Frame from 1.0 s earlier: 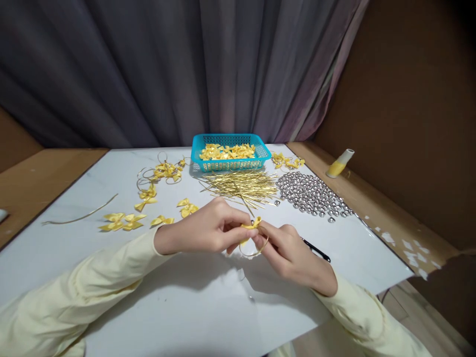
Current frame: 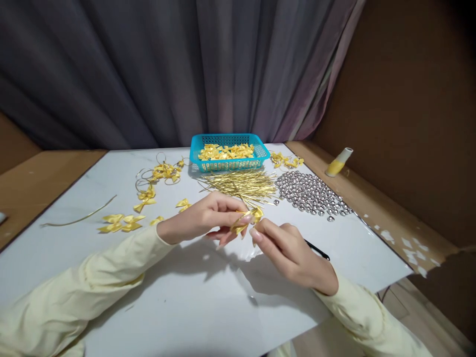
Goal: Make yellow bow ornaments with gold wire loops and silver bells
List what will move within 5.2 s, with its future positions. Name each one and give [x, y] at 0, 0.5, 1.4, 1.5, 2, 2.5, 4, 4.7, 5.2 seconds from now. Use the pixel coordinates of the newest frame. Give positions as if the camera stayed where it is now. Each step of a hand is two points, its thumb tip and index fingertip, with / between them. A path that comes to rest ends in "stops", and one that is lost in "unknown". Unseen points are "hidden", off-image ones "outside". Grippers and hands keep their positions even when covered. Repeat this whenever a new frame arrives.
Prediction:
yellow ribbon bow: [250, 218] [251, 222] [250, 225] [249, 225] [247, 228] [246, 234] [247, 238] [247, 239] [245, 242]
thin gold wire loop: [248, 224] [239, 232] [258, 232] [258, 232] [248, 250] [251, 253] [258, 252] [258, 252] [257, 261]
left hand: [254, 221]/[239, 237] [255, 229]/[241, 244] [254, 233]/[237, 251] [254, 233]/[234, 251] [248, 234]/[230, 252] [247, 242]/[230, 256] [259, 241]/[241, 260] [256, 241]/[238, 256] [257, 243]/[236, 257]
right hand: [255, 238]/[257, 249] [262, 226]/[274, 243] [269, 215]/[275, 234] [268, 217]/[270, 233] [257, 233]/[256, 238] [258, 239]/[253, 248] [260, 241]/[258, 247] [261, 240]/[256, 246] [259, 241]/[254, 247]

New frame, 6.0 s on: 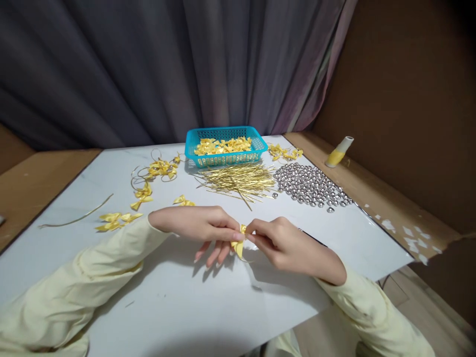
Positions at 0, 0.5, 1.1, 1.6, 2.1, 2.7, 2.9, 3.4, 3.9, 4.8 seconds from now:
yellow ribbon bow: [239, 240] [200, 235] [197, 238] [202, 242] [207, 246] stops
thin gold wire loop: [248, 255] [258, 214] [315, 165] [205, 243] [215, 214] [217, 207] [218, 204] [212, 209] [209, 211] [216, 221]
left hand: [247, 240]/[230, 255] [208, 233]/[191, 251] [204, 234]/[186, 248] [218, 237]/[232, 228] [210, 211]/[219, 215] [206, 205]/[210, 206] [206, 204]/[212, 206] [207, 206]/[212, 202] [213, 207]/[217, 213] [215, 221]/[219, 228]
right hand: [256, 239]/[249, 244] [263, 215]/[259, 218] [296, 176]/[295, 170] [215, 225]/[216, 221] [224, 214]/[222, 209] [227, 206]/[225, 202] [227, 212]/[225, 202] [231, 205]/[229, 203] [225, 210]/[223, 202] [225, 215]/[219, 208]

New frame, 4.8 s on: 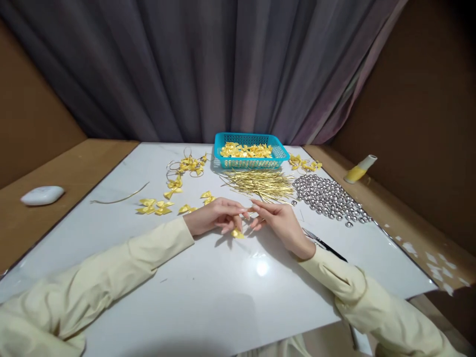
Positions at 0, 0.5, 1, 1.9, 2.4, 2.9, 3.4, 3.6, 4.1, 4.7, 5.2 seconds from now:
thin gold wire loop: [246, 213] [253, 218] [250, 221] [251, 228] [251, 227] [251, 225] [247, 223] [245, 223] [245, 223] [247, 223] [250, 222]
left hand: [247, 213]/[249, 220] [254, 220]/[258, 226] [253, 217]/[254, 229] [250, 228]/[251, 240] [250, 229]/[254, 240] [248, 224]/[255, 236] stops
right hand: [254, 208]/[248, 203] [259, 218]/[250, 202] [254, 221]/[248, 206] [253, 231]/[253, 236] [252, 229]/[254, 236] [252, 225]/[256, 233] [253, 221]/[254, 231] [253, 220]/[255, 230] [252, 220]/[253, 230] [252, 223]/[253, 231] [256, 221]/[252, 222]

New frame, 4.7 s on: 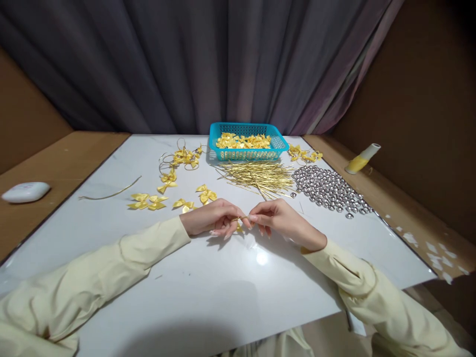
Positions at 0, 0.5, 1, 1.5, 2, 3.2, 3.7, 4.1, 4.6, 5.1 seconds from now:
yellow ribbon bow: [239, 227] [239, 227] [239, 227] [239, 227] [239, 227] [239, 227] [229, 223] [238, 202] [240, 197] [245, 197]
thin gold wire loop: [242, 218] [246, 216] [244, 213] [245, 213] [244, 211] [244, 212] [276, 209] [266, 214] [253, 220] [250, 219]
left hand: [242, 216]/[250, 229] [243, 217]/[250, 229] [242, 210]/[250, 221] [243, 210]/[250, 221] [241, 210]/[249, 220] [242, 208]/[249, 221] [237, 226]/[224, 226] [236, 204]/[234, 208] [240, 201]/[240, 203] [243, 199]/[245, 203]
right hand: [248, 218]/[249, 226] [252, 215]/[248, 216] [255, 217]/[245, 214] [255, 216]/[246, 209] [256, 219]/[246, 211] [256, 215]/[245, 215] [282, 193]/[269, 200] unknown

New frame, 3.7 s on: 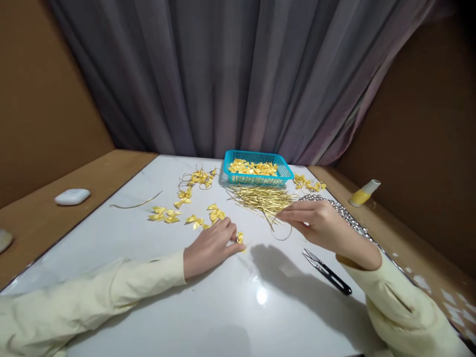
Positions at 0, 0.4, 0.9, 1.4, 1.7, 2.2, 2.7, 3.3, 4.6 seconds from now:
yellow ribbon bow: [240, 239] [249, 221] [253, 217] [255, 218] [256, 219] [258, 219] [260, 217] [264, 216] [268, 221]
thin gold wire loop: [282, 231] [273, 234] [261, 238] [259, 237] [259, 237] [264, 235] [267, 234] [262, 232] [268, 239]
left hand: [245, 244]/[233, 243] [247, 223]/[244, 227] [251, 220]/[250, 222] [253, 219]/[255, 222] [257, 216]/[255, 224] [258, 218]/[254, 227] [257, 217]/[255, 227] [256, 220]/[257, 227] [266, 225]/[260, 229]

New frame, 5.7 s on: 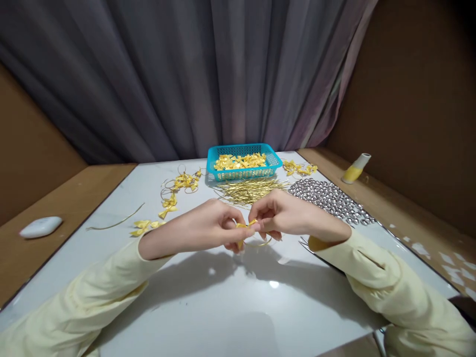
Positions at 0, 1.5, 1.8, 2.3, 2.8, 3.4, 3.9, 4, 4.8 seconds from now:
left hand: [254, 236]/[244, 249] [249, 236]/[245, 244] [248, 237]/[243, 244] [248, 236]/[242, 243] [252, 239]/[248, 248] [241, 228]/[237, 237] [247, 241]/[236, 258] [244, 243]/[236, 259] [240, 240]/[238, 250]
right hand: [254, 231]/[255, 236] [257, 228]/[252, 215] [251, 240]/[262, 234] [249, 236]/[252, 231] [255, 233]/[255, 241] [252, 230]/[255, 239] [254, 230]/[257, 240] [254, 232]/[257, 242] [254, 238]/[258, 248]

